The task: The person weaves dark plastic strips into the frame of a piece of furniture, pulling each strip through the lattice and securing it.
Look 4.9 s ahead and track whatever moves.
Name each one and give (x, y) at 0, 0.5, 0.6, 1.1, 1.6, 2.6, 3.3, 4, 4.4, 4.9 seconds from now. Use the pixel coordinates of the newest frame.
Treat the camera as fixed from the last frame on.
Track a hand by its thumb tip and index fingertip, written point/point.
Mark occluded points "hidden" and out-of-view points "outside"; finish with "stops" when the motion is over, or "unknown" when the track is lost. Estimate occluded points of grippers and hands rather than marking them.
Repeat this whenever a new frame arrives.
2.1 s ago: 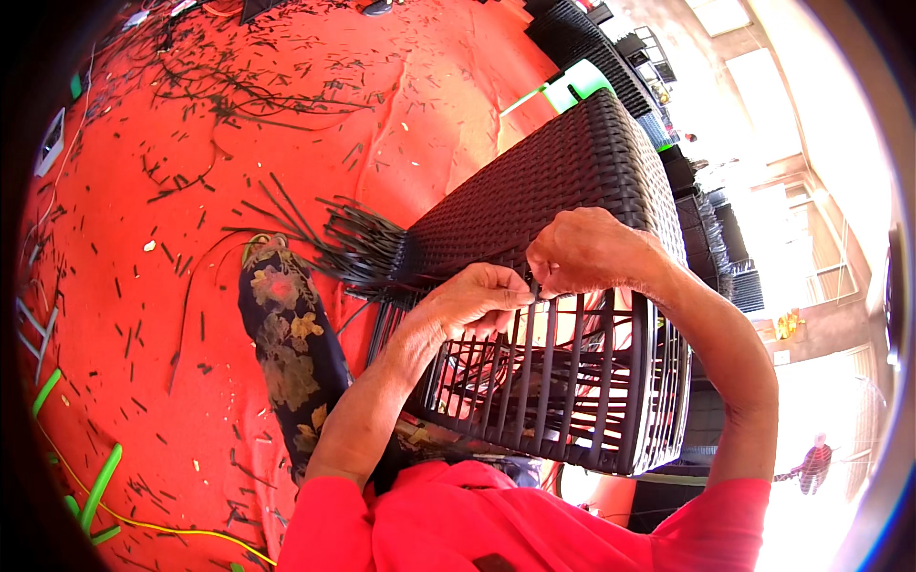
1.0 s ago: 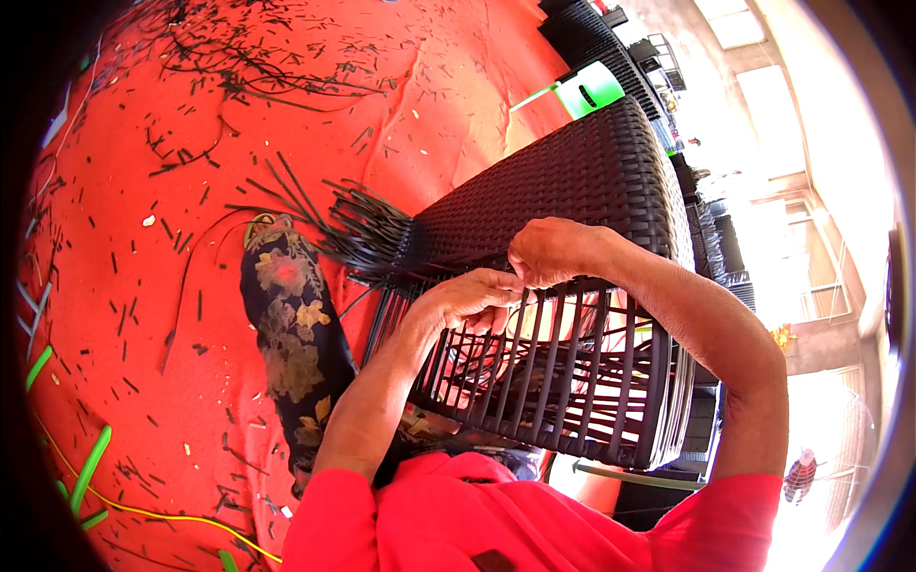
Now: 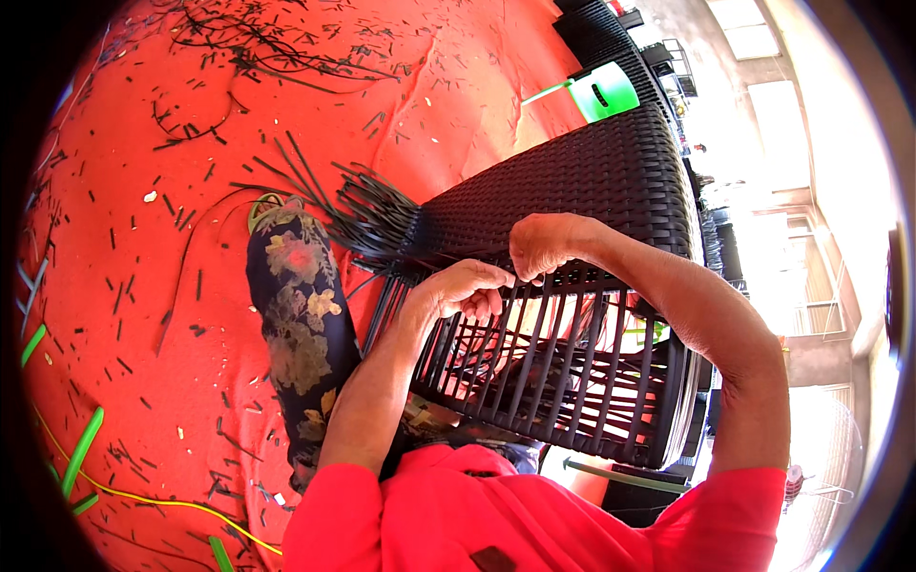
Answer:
dark woven rattan furniture frame: (570, 290) (571, 292) (571, 292) (568, 292) (568, 295) (566, 296) (646, 305) (661, 315) (495, 242) (444, 195)
dark plastic weaving strip: (515, 282) (515, 284) (514, 284) (489, 278) (489, 294) (487, 289) (376, 205) hidden hidden hidden
dark plastic weaving strip: hidden hidden hidden hidden hidden hidden hidden hidden (699, 337) (672, 333)
left hand: (504, 277)/(513, 287) (508, 287)/(524, 286) (510, 288)/(524, 287) (484, 286)/(476, 293) (487, 285)/(483, 291) (481, 281)/(481, 285) (304, 132)/(305, 139) (387, 268)/(398, 243) (378, 293)/(384, 277) (252, 258)/(253, 242)
right hand: (533, 279)/(538, 281) (536, 282)/(543, 280) (532, 279)/(541, 278) (517, 277)/(504, 269) (508, 303)/(487, 295) (510, 297)/(486, 288) (681, 381)/(690, 340) (683, 394)/(691, 347) (688, 379)/(698, 361) (668, 342)/(673, 334)

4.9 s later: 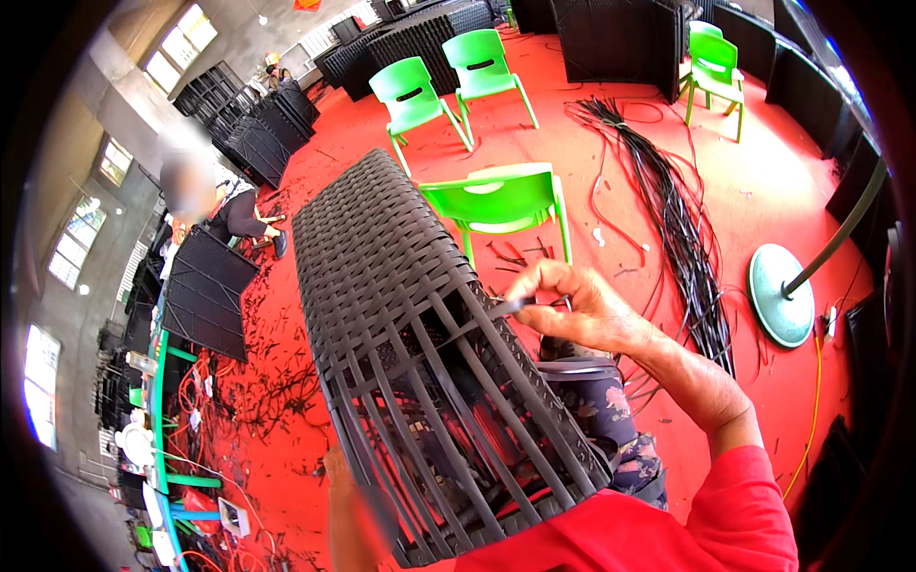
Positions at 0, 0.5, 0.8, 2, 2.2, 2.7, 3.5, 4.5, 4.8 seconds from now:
dark woven rattan furniture frame: (422, 343) (435, 331) (447, 325) (484, 321) (475, 325) (471, 330) (453, 329) (422, 356) (428, 357)
dark plastic weaving strip: (508, 306) (485, 286) (482, 277) (476, 274) (470, 261) (463, 270) (457, 289) (360, 333) (340, 346)
left hand: (378, 499)/(373, 492) (344, 486)/(341, 480) (290, 394)/(292, 387) (457, 270)/(454, 281) (420, 309)/(410, 308) (467, 275)/(442, 281) (445, 275)/(433, 295) (334, 351)/(334, 346) (313, 372)/(308, 353)
right hand: (520, 317)/(513, 301) (494, 294)/(489, 269) (491, 278)/(496, 258) (495, 270)/(477, 288) (479, 253)/(468, 267) (469, 266)/(464, 274) (470, 273)/(457, 314) (477, 266)/(452, 281) (487, 257)/(473, 277)

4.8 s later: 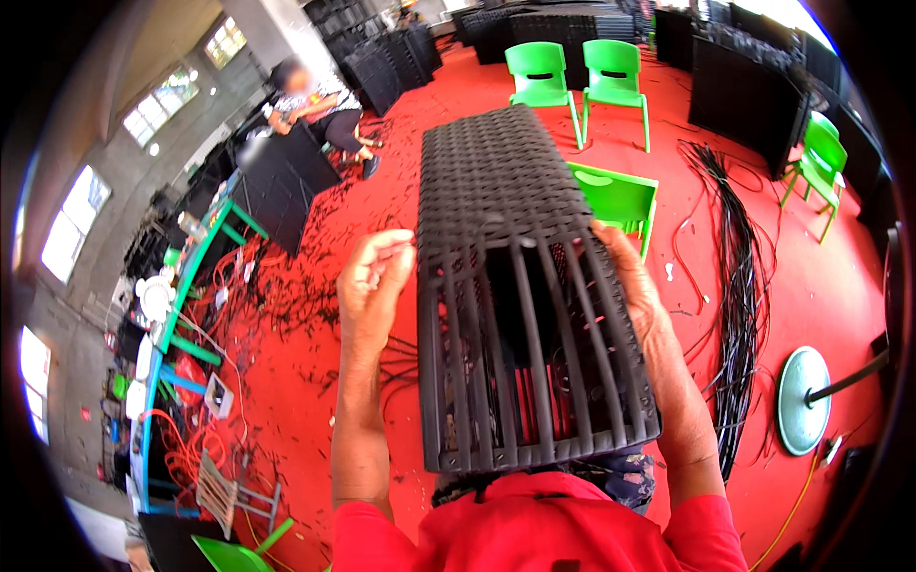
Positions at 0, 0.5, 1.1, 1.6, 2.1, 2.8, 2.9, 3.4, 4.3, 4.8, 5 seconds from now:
dark woven rattan furniture frame: (515, 286) (524, 292) (532, 282) (503, 287) (508, 282) (518, 277) (513, 277) (531, 271) (519, 262) (532, 261) (537, 262)
dark plastic weaving strip: (444, 243) (491, 265) (511, 300) (492, 306) (470, 277) hidden hidden hidden hidden hidden hidden
dark plastic weaving strip: hidden hidden hidden hidden hidden hidden hidden hidden (572, 266) (594, 267) (626, 240)
left hand: (407, 257)/(409, 239) (478, 386)/(470, 363) (454, 336)/(446, 328) (432, 346)/(434, 330) (444, 285)/(434, 253) (485, 260)/(468, 245) (485, 254)/(471, 243) (529, 246)/(526, 237) (538, 259)/(540, 241) (544, 259)/(544, 240) (539, 246)/(541, 235)
right hand: (600, 220)/(581, 232) (616, 219)/(602, 225) (629, 221)/(612, 225) (611, 228)/(599, 230) (600, 227)/(589, 230) (581, 222)/(561, 230) (575, 219)/(556, 230) (576, 226)/(571, 263) (568, 283)/(546, 276) (607, 252)/(609, 276) (638, 216)/(639, 251)

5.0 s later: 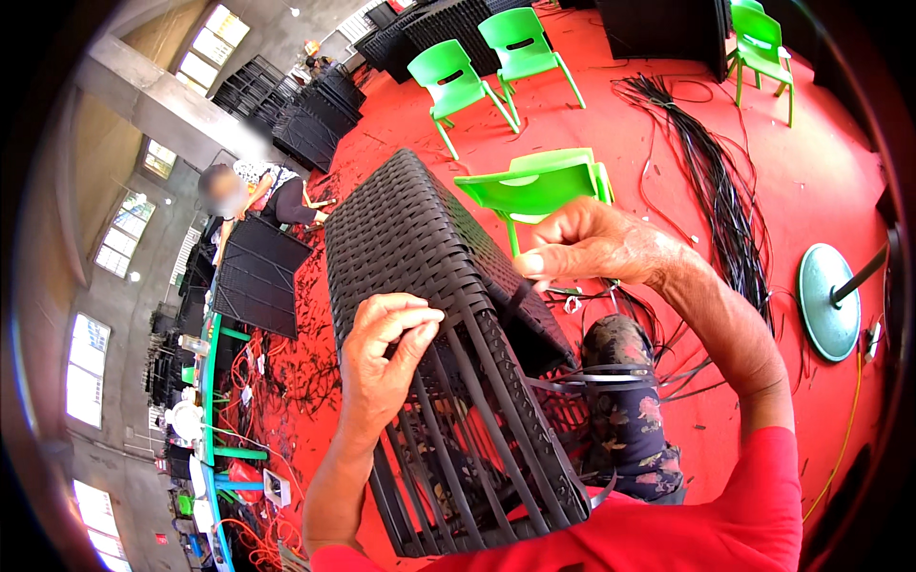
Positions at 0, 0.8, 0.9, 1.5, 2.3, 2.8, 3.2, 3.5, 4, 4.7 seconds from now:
dark woven rattan furniture frame: (441, 343) (460, 332) (460, 331) (439, 343) (426, 355) (430, 357) (431, 366) stops
dark plastic weaving strip: (521, 293) (518, 230) (518, 230) (570, 305) (600, 403) (554, 427) (502, 443) (506, 427) (436, 341) (392, 328)
left hand: (435, 329)/(434, 315) (494, 278)/(494, 284) (492, 273)/(491, 280) (415, 319)/(427, 331) (437, 390)/(434, 372) (444, 375)/(438, 367) (395, 331)/(447, 329) (420, 335)/(452, 344) (416, 353)/(444, 320) (310, 327)/(336, 313)
right hand: (522, 265)/(548, 292) (567, 261)/(561, 277) (570, 264)/(560, 278) (727, 300)/(732, 302) (824, 337)/(820, 337) (573, 260)/(572, 257) (568, 369)/(572, 365) (615, 344)/(616, 347) (494, 341)/(516, 354) (598, 230)/(586, 202)

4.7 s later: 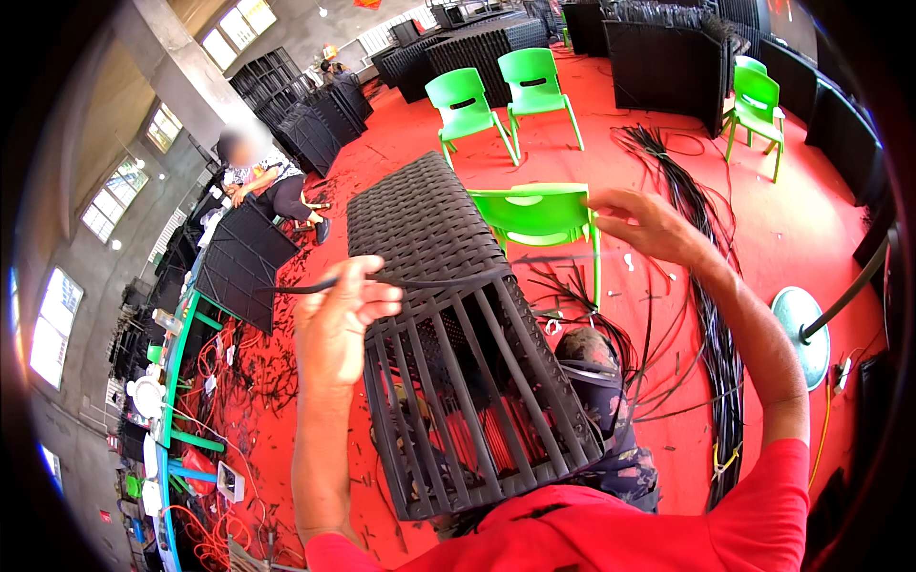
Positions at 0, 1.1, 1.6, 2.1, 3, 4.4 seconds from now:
dark woven rattan furniture frame: (451, 322) (452, 323) (451, 327) (456, 328) (453, 331) (450, 355)
dark plastic weaving strip: (422, 283) (509, 295) (495, 288) (498, 296) (450, 312) (407, 319)
left hand: (349, 269)/(372, 264) (471, 330)/(467, 311) (472, 324)/(472, 306) (478, 318)/(474, 305) (441, 348)/(443, 324) (429, 453)/(430, 435)
right hand: (595, 231)/(587, 210) (534, 283)/(553, 287) (515, 277)/(534, 277) (514, 288)/(532, 293) (470, 313)/(497, 315) (405, 316)/(437, 330)

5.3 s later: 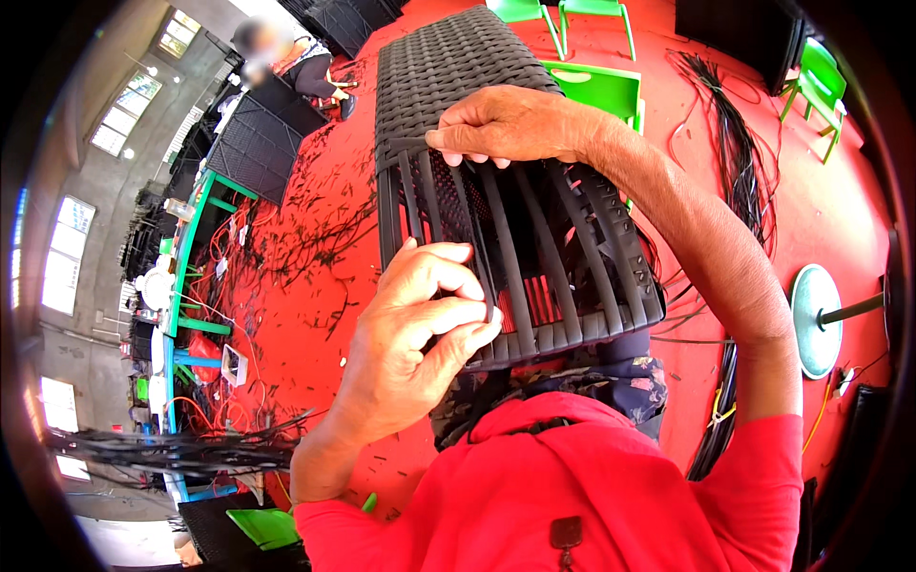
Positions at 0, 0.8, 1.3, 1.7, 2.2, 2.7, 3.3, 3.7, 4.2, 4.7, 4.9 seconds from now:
dark woven rattan furniture frame: (494, 186) (489, 173) (489, 173) (489, 173) (490, 176) (487, 174) (480, 166) (467, 168) (483, 171) (470, 171) (462, 174)
dark plastic weaving strip: (426, 143) (404, 119) (402, 118) (432, 137) (446, 167) (441, 176) (375, 177) (397, 172) (417, 187) (408, 190) (407, 184)
left hand: (491, 332)/(481, 322) (444, 315)/(439, 295) outside (313, 554)/(294, 535) (422, 207)/(425, 173) (419, 191)/(423, 181) (335, 198)/(345, 197) (391, 215)/(390, 205) (404, 216)/(404, 200) (395, 201)/(406, 203) (402, 191)/(409, 214)
right hand: (427, 140)/(460, 165) (418, 118)/(428, 125) (420, 116)/(428, 126) (443, 134)/(452, 140) (463, 164)/(475, 164) (460, 176)/(473, 170) (386, 165)/(390, 166) (405, 154)/(417, 168) (428, 172)/(448, 187) (417, 185)/(431, 177) (415, 186)/(418, 171)

